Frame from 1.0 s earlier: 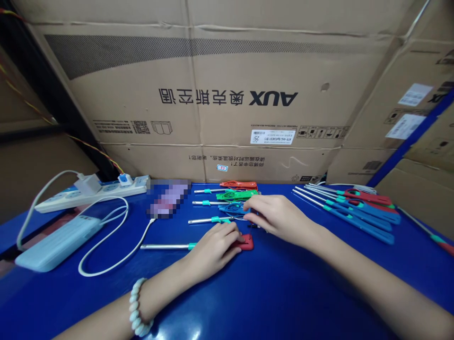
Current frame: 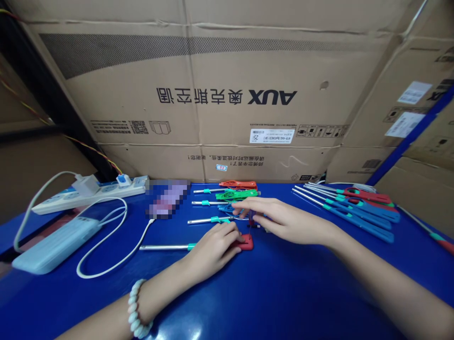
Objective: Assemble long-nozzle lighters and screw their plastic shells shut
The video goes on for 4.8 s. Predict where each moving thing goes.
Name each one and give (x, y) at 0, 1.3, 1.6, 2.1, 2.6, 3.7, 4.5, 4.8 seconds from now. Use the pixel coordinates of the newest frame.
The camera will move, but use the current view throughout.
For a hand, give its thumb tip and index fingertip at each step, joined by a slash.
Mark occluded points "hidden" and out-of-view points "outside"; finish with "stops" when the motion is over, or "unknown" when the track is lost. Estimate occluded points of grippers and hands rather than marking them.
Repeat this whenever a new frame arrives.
red long-nozzle lighter: (204, 246) (204, 247) (204, 248) (204, 247) (205, 247) (319, 214) (331, 214) (329, 212)
small red screwdriver: (250, 219) (251, 218) (253, 211) (255, 210) (257, 208) hidden hidden hidden
right hand: (249, 217)/(232, 211) (244, 226)/(251, 225) (242, 218)/(246, 215) (254, 215)/(254, 219) (264, 212)/(257, 212) (333, 227)/(333, 227) (340, 222)/(344, 230) (330, 219)/(337, 216)

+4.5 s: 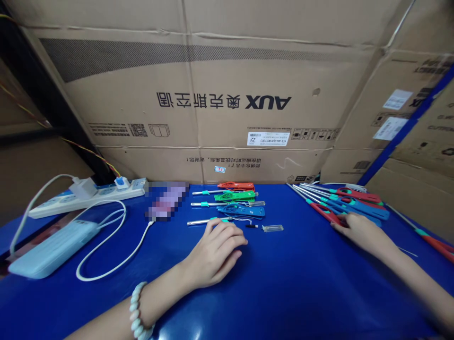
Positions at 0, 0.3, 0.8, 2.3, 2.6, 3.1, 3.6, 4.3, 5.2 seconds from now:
metal nozzle with wires: (211, 221) (211, 221) (211, 221) (211, 220) (208, 224) (203, 230) stops
clear gas tank: (273, 228) (273, 228) (273, 228) (273, 228) (273, 228) (273, 228) (273, 228) (277, 230) (284, 230)
blue lower shell half: (241, 212) (241, 212) (241, 212) (245, 214) (244, 218) (245, 224) (246, 229) stops
green plastic trigger: hidden hidden hidden (229, 225) hidden hidden hidden hidden (218, 242)
left hand: (236, 250)/(247, 246) (239, 249)/(246, 252) (232, 240)/(238, 240) (231, 233)/(239, 220) (228, 233)/(238, 233) (230, 238)/(236, 244) (231, 238)/(235, 245) (231, 236)/(237, 242) (259, 218)/(258, 218)
right hand: (333, 221)/(337, 228) (324, 218)/(331, 214) (268, 209)/(269, 209) (258, 211)/(253, 204) (260, 209)/(255, 207) (257, 215)/(252, 209) (256, 221)/(251, 213) (261, 214)/(261, 219) (281, 233)/(280, 232)

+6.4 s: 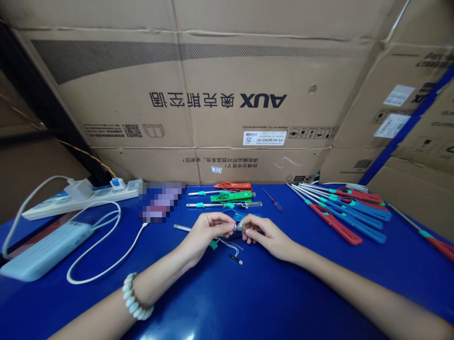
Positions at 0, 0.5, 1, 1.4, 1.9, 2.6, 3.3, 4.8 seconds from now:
left hand: (239, 227)/(236, 226) (242, 228)/(237, 231) (241, 229)/(237, 232) (241, 229)/(238, 233) (242, 229)/(237, 232) (240, 228)/(233, 244) stops

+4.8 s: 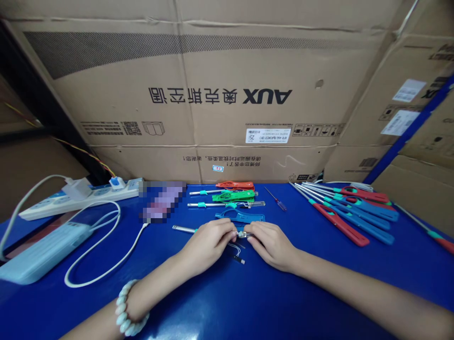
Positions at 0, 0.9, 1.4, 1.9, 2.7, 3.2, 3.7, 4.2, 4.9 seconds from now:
clear gas tank: (246, 234) (246, 239) (247, 233) (251, 226) (252, 227) (250, 231) stops
left hand: (234, 231)/(234, 244) (230, 235)/(232, 248) (238, 233)/(234, 248) (237, 232)/(238, 237) stops
right hand: (249, 238)/(244, 237) (250, 241)/(244, 239) (252, 234)/(245, 233) (254, 230)/(249, 230) (254, 229)/(252, 233) (253, 233)/(252, 239) (252, 234)/(249, 238) stops

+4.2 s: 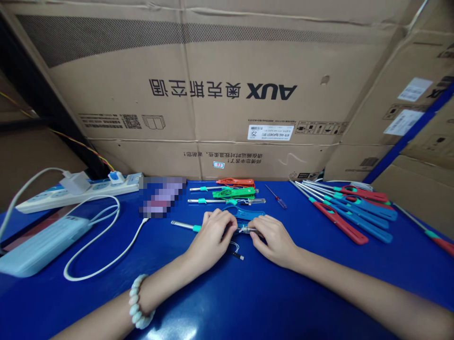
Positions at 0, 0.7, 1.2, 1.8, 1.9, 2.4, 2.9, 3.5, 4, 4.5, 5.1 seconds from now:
metal nozzle with wires: (196, 229) (196, 228) (196, 229) (196, 229) (196, 229) (195, 228) (196, 229) (194, 230) (199, 233) (200, 238) (201, 224)
clear gas tank: (249, 229) (248, 228) (249, 229) (249, 230) (248, 231) (248, 231) (248, 232) (248, 232) (249, 238) (251, 240) (255, 221)
left hand: (236, 225)/(235, 232) (237, 226)/(237, 231) (238, 226)/(237, 233) (238, 227)/(237, 234) (238, 227)/(237, 234) (238, 227)/(237, 234) (237, 228)/(236, 235) (234, 223)/(236, 220) (203, 239)/(207, 232) (204, 243)/(207, 242) (207, 227)/(207, 228)
right hand: (252, 231)/(248, 234) (252, 230)/(249, 233) (251, 232)/(248, 235) (251, 232)/(248, 236) (251, 232)/(248, 236) (250, 233)/(249, 236) (249, 233)/(248, 237) (251, 233)/(251, 239) (250, 238)/(251, 240) (253, 238)/(254, 242) (251, 225)/(253, 223)

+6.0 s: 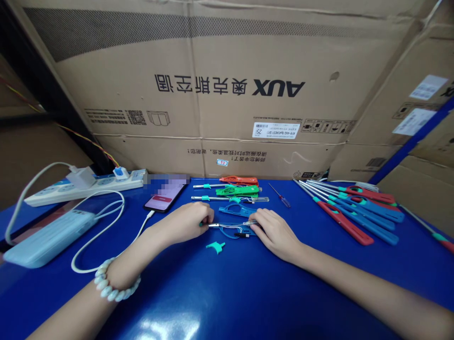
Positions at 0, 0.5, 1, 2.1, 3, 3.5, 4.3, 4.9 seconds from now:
left hand: (203, 225)/(209, 228) (209, 224)/(215, 227) (208, 223)/(212, 230) (208, 223)/(212, 229) (207, 224)/(212, 229) (208, 223)/(212, 229) (223, 223)/(228, 229) (221, 223)/(224, 231)
right hand: (252, 224)/(250, 225) (251, 224)/(250, 225) (251, 226)/(251, 225) (256, 225)/(250, 223) (255, 224)/(251, 225) (254, 224)/(250, 226) (255, 226)/(246, 223) (254, 226)/(240, 226)

